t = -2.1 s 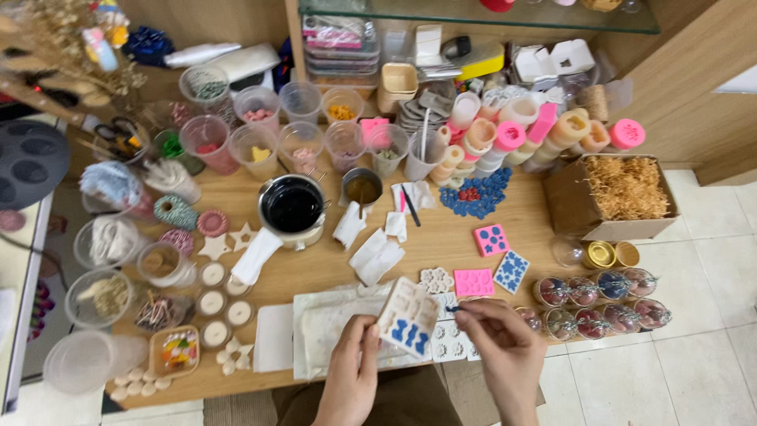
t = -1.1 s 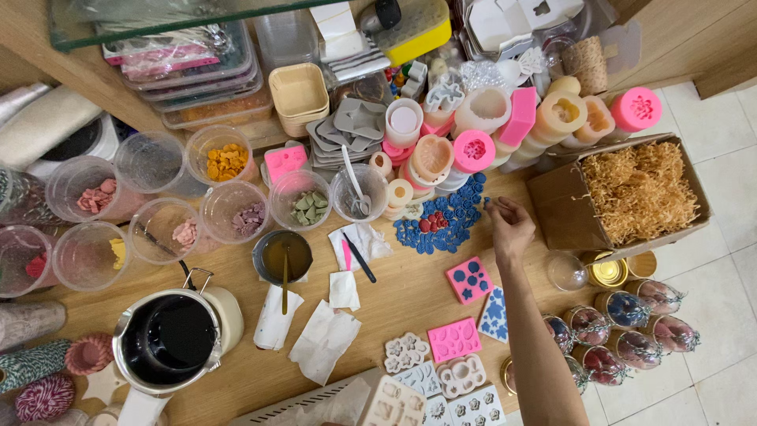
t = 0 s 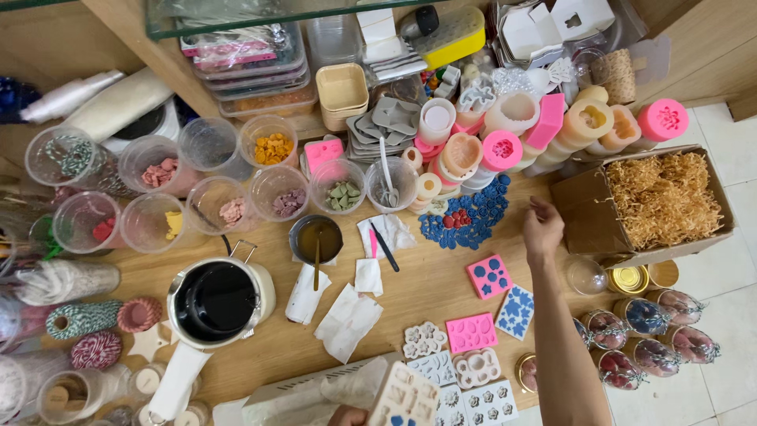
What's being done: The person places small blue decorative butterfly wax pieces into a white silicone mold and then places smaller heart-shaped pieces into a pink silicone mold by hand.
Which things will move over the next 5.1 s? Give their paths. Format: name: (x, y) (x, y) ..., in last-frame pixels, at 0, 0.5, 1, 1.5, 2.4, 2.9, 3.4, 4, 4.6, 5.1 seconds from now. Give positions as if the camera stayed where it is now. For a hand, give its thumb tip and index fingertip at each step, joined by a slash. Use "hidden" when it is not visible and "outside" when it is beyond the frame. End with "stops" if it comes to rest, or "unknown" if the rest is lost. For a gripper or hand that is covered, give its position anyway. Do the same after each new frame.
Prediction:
white silicone bow mold: (406, 399) outside outside outside outside outside outside outside outside outside
left hand: (358, 395)/(362, 397) outside outside outside outside outside outside outside outside outside
right hand: (529, 204)/(531, 196) outside/(427, 409) outside outside outside outside outside outside outside outside

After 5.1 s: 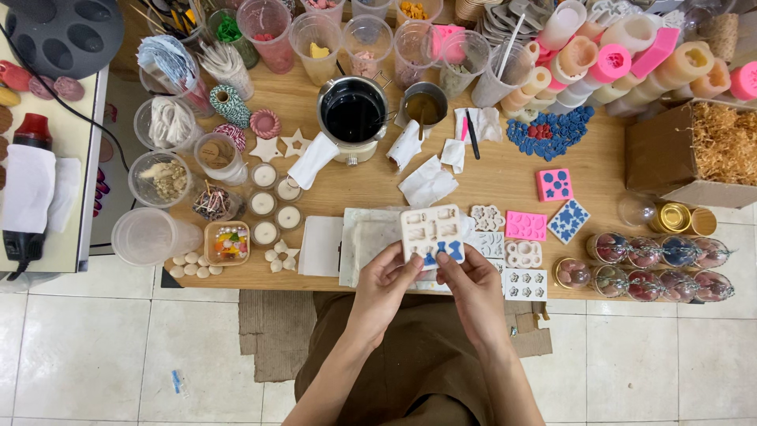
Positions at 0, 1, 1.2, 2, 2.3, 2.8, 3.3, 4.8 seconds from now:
white silicone bow mold: (432, 235) (449, 243) (448, 242) (442, 238) (416, 232) (417, 239) (435, 252) (432, 243)
blue wax bow: (429, 258) (442, 268) (444, 267) (445, 269) (455, 264) hidden hidden hidden
narrow blue wax bow: (441, 248) (456, 256) (457, 257) (453, 252) (426, 246) (425, 254) (440, 269) (439, 255)
large blue wax bow: (455, 250) (470, 261) (471, 255) (466, 251) (441, 244) (440, 253) hidden (454, 260)
left hand: (419, 259)/(421, 243) (433, 264)/(432, 245) (435, 263)/(430, 243) (433, 264)/(428, 243) (405, 253)/(404, 235) (402, 258)/(400, 239) (429, 257)/(422, 241) (426, 248)/(418, 234)
right hand: (443, 258)/(440, 247) (453, 266)/(460, 240) (462, 265)/(480, 228) (452, 282)/(456, 263) (461, 269)/(459, 255) (457, 255)/(453, 237) (453, 265)/(447, 251) (452, 267)/(453, 243)

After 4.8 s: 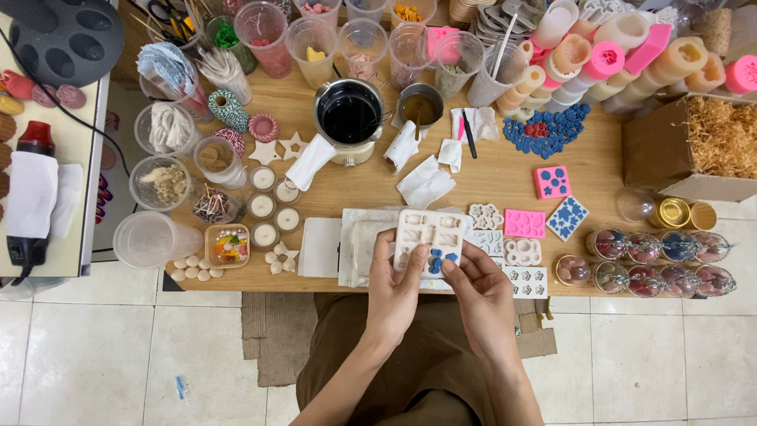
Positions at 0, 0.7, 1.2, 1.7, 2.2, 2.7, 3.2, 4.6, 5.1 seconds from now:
white silicone bow mold: (428, 243) (429, 243) (433, 240) (432, 240) (396, 230) (398, 233) (409, 236) (438, 254) (426, 254)
small blue wax bow: (434, 266) (436, 266) (432, 259) (429, 264) (443, 256) (446, 256) hidden hidden hidden
narrow blue wax bow: (435, 254) (438, 254) (443, 254) (441, 252) (406, 240) (408, 242) (418, 245) (446, 271) (448, 270)
large blue wax bow: (451, 259) (453, 256) (457, 255) (454, 254) (418, 241) (420, 245) (430, 250) hidden (450, 274)
left hand: (422, 247)/(414, 233) (424, 246)/(418, 233) (423, 248)/(420, 237) (419, 250)/(419, 239) (384, 237)/(385, 231) (387, 239)/(389, 233) (396, 242)/(397, 235) (437, 263)/(430, 243) (441, 269)/(428, 238)
right hand: (448, 265)/(449, 242) (447, 264)/(454, 241) (434, 270)/(459, 238) (432, 272)/(437, 254) (452, 262)/(453, 251) (452, 264)/(453, 250) (448, 265)/(448, 250) (456, 264)/(462, 239) (464, 266)/(465, 234)

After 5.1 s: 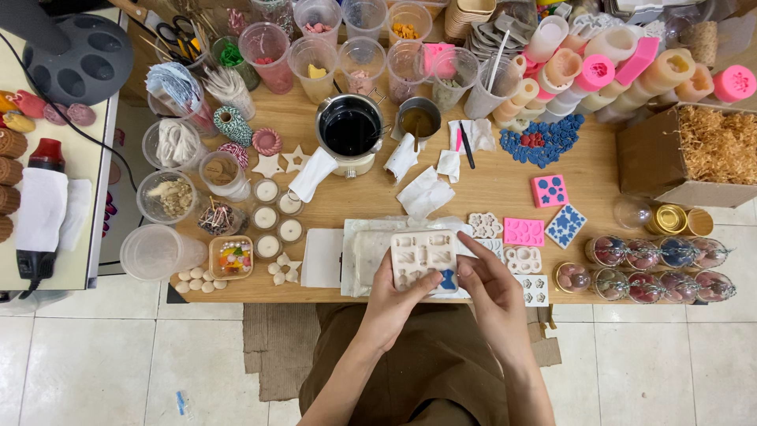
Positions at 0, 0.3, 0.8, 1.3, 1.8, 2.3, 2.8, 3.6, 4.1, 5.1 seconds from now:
white silicone bow mold: (423, 260) (421, 261) (417, 259) (390, 251) (407, 252) (471, 296) (485, 307) stops
narrow blue wax bow: (443, 275) (444, 274) (460, 260) (440, 264) (444, 265) (448, 265) stops
large blue wax bow: (447, 279) (444, 277) (439, 274) (413, 262) (432, 252) (457, 275) (470, 289) (466, 289) (468, 283) (467, 280)
left hand: (438, 274)/(425, 244) (433, 272)/(421, 243) (419, 262)/(411, 245) (394, 253)/(383, 236) (407, 262)/(401, 246) (440, 275)/(446, 268) (463, 287)/(460, 284) (460, 275)/(466, 279) stops
right hand: (460, 271)/(460, 240) (445, 285)/(445, 262) (463, 268)/(464, 258) (449, 271)/(450, 259) (452, 276)/(457, 254) (486, 284)/(475, 264) (490, 289)/(480, 283) (488, 289)/(481, 286) (493, 285)/(481, 275) (485, 291)/(481, 276)

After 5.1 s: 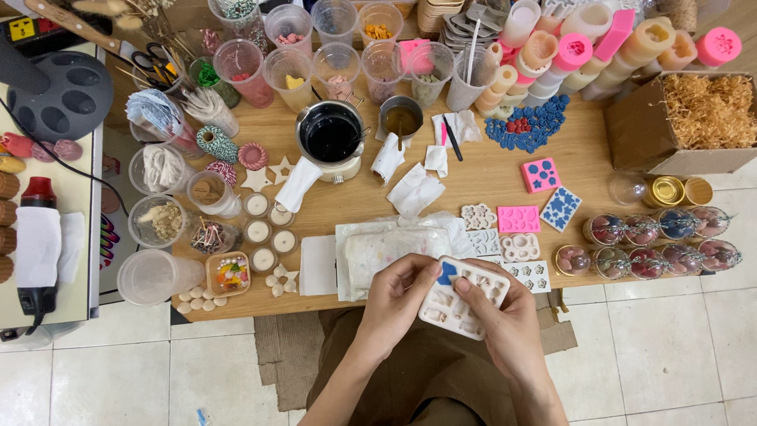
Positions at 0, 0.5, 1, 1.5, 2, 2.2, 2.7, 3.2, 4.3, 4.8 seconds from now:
white silicone bow mold: (464, 298) (463, 297) (464, 301) (461, 303) (466, 295) (467, 295) (468, 292) (468, 292) (529, 263) (481, 187)
large blue wax bow: (447, 273) (448, 278) (450, 283) (447, 285) (453, 274) (453, 272) (454, 268) (452, 265) (384, 260) (373, 273)
left hand: (434, 268)/(443, 271) (435, 272)/(444, 275) (438, 275)/(445, 282) (434, 272)/(446, 287) (436, 266)/(446, 278) (433, 263)/(445, 278) (454, 284)/(438, 236) (454, 283)/(453, 247) (375, 255)/(385, 253) (369, 258)/(385, 260)
right hand: (466, 283)/(462, 268) (467, 286)/(461, 271) (471, 288)/(464, 273) (468, 289)/(459, 276) (473, 280)/(467, 268) (472, 279)/(466, 264) (474, 278)/(468, 262) (472, 275)/(467, 262) (552, 255)/(537, 248) (493, 180)/(491, 175)

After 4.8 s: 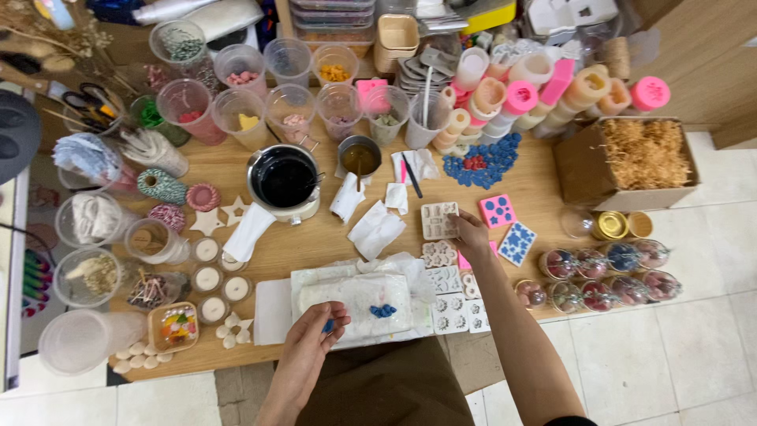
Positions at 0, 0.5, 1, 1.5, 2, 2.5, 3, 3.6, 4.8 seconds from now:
pink square mold with blue wax flowers: (497, 211) (497, 211) (497, 211) (497, 211) (497, 211) (497, 211) (497, 211) (497, 211) (444, 326)
tiny blue wax bow: (374, 310) (374, 310) (369, 314) (355, 345) (344, 342) (285, 82) hidden hidden hidden
blue wax bow: (382, 312) (382, 312) (373, 317) (356, 348) (344, 346) (286, 83) hidden hidden hidden
narrow blue wax bow: (389, 309) (389, 309) (380, 315) (362, 344) (350, 345) (291, 82) hidden hidden hidden
large blue wax bow: (328, 325) (350, 313) (368, 367) (357, 347) (342, 342) (283, 81) hidden hidden hidden
left hand: (323, 309)/(341, 310) (377, 323)/(368, 300) (360, 338)/(376, 346) (336, 302)/(377, 329) (352, 309)/(365, 336) (261, 36)/(295, 55) (288, 29)/(292, 29) (361, 301)/(365, 289) (426, 326)/(422, 314)
right hand: (452, 213)/(450, 208) (422, 273)/(422, 260) (368, 337)/(366, 304) (353, 376)/(347, 342) (384, 326)/(384, 290) (406, 239)/(404, 223) (478, 285)/(472, 277) (500, 225)/(539, 196) (427, 370)/(494, 281)

